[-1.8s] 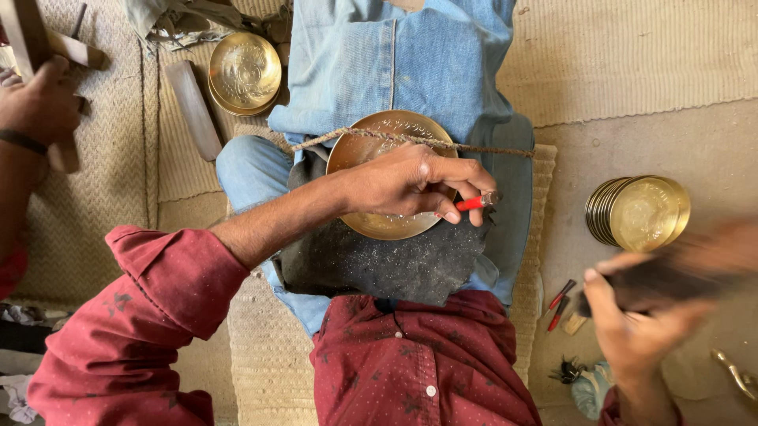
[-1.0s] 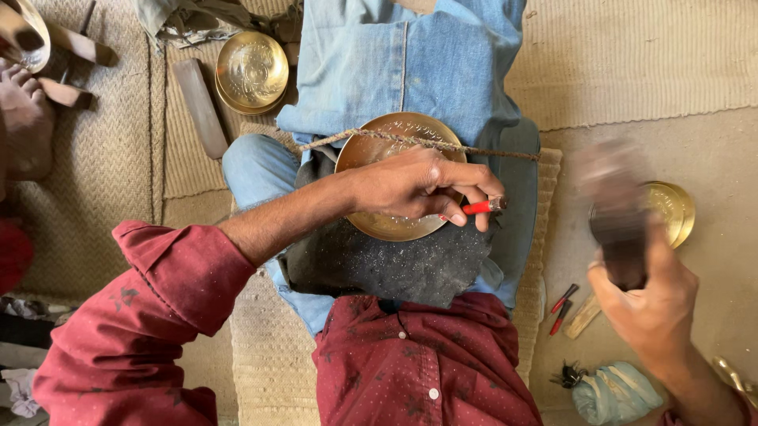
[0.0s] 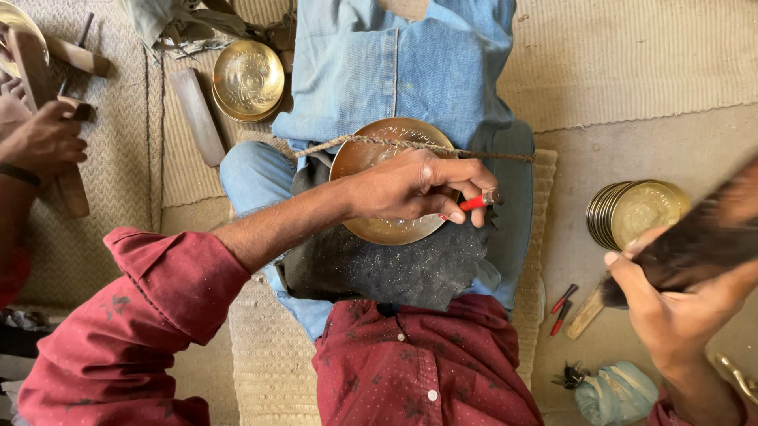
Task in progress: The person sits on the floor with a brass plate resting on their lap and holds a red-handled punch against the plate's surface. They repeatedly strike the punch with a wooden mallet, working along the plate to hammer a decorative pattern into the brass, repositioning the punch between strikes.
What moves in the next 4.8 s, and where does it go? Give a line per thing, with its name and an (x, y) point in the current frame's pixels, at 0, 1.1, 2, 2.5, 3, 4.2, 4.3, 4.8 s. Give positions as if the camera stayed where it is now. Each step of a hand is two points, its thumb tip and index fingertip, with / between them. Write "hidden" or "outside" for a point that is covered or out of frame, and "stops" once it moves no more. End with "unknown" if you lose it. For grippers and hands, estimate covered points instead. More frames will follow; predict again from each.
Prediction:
dark wooden mallet: (699, 246) (579, 226) (616, 205) (571, 208) (624, 203) (628, 244) (619, 256) (494, 150)
red-handled punch: (473, 204) (472, 208) (474, 202) (474, 201) (476, 203) (403, 171) (340, 152) (330, 149)
left hand: (462, 220)/(493, 195) (463, 222)/(496, 201) (467, 205)/(493, 191) (468, 220)/(482, 197) (467, 221)/(493, 196) (403, 176)/(408, 166) (341, 149)/(347, 137) (333, 164)/(326, 134)
right hand: (622, 252)/(710, 219) (607, 250)/(631, 198) (629, 233)/(676, 195) (601, 242)/(603, 188) (599, 245)/(625, 193) (556, 247)/(594, 242) (529, 240)/(553, 243) (460, 205)/(493, 169)

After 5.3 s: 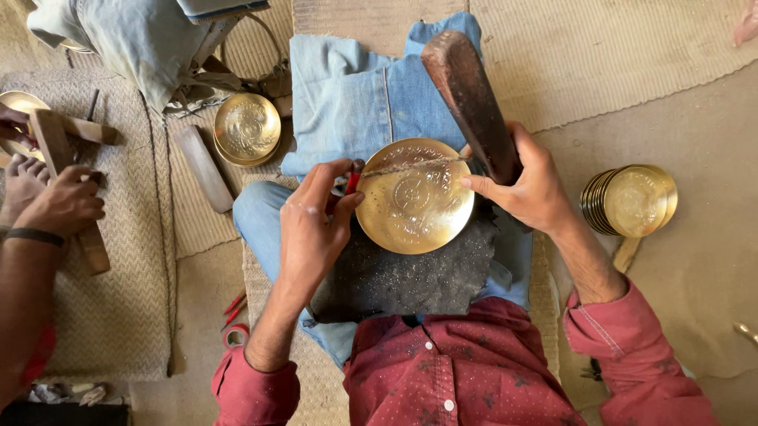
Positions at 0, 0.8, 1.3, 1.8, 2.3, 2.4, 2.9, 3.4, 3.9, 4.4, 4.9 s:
dark wooden mallet: (471, 106) (504, 178) (620, 239) (614, 250) (637, 288) (564, 250) (533, 236) (538, 237) (591, 230) (578, 227) (589, 220)
red-handled punch: (353, 180) (379, 205) (474, 189) (481, 211) (481, 214) (482, 215) (479, 213) (479, 211) (477, 208) (477, 204) (474, 201)
twisted rope: (415, 164) (427, 219) stops
left hand: (359, 195)/(348, 167) (370, 208)/(371, 195) (462, 209)/(493, 175) (465, 222)/(512, 205) (466, 225)/(512, 213) (466, 227)/(514, 213) (462, 226)/(510, 211) (462, 225)/(510, 205) (462, 221)/(509, 200) (459, 220)/(505, 193) (461, 218)/(502, 194)
right hand: (463, 181)/(479, 134) (479, 227)/(498, 199) (526, 249)/(551, 234) (540, 264)/(593, 248) (552, 260)/(618, 252) (537, 258)/(598, 244) (533, 260)/(570, 236) (538, 262)/(573, 240) (538, 260)/(564, 239) (542, 256)/(586, 226) (537, 252)/(590, 212)

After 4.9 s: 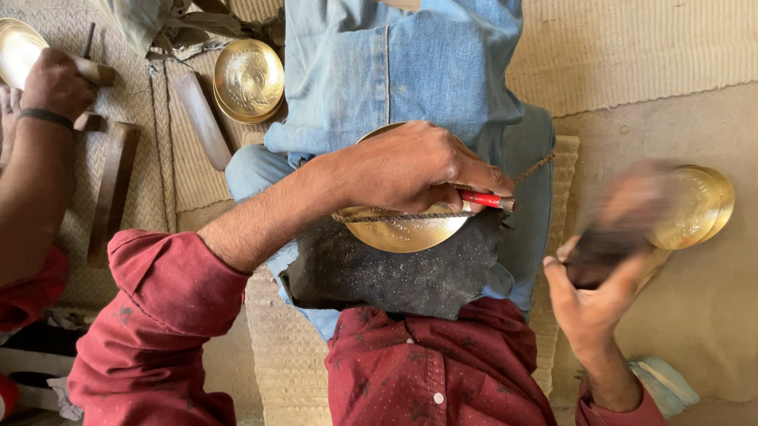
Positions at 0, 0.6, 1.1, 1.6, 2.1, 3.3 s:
dark wooden mallet: (618, 230) (554, 216) (559, 209) (603, 199) (641, 179) (657, 162)
red-handled punch: (483, 199) (482, 192) (482, 187) (481, 181) (478, 179) (476, 173)
left hand: (465, 215)/(517, 194) (465, 213)/(517, 180) (470, 211)/(519, 171) (465, 200)/(513, 160) (461, 197)/(505, 158) (456, 191)/(496, 151)
right hand: (551, 256)/(622, 223) (555, 257)/(593, 226) (561, 247)/(606, 211) (552, 250)/(603, 193) (558, 239)/(609, 188) (572, 223)/(641, 167)

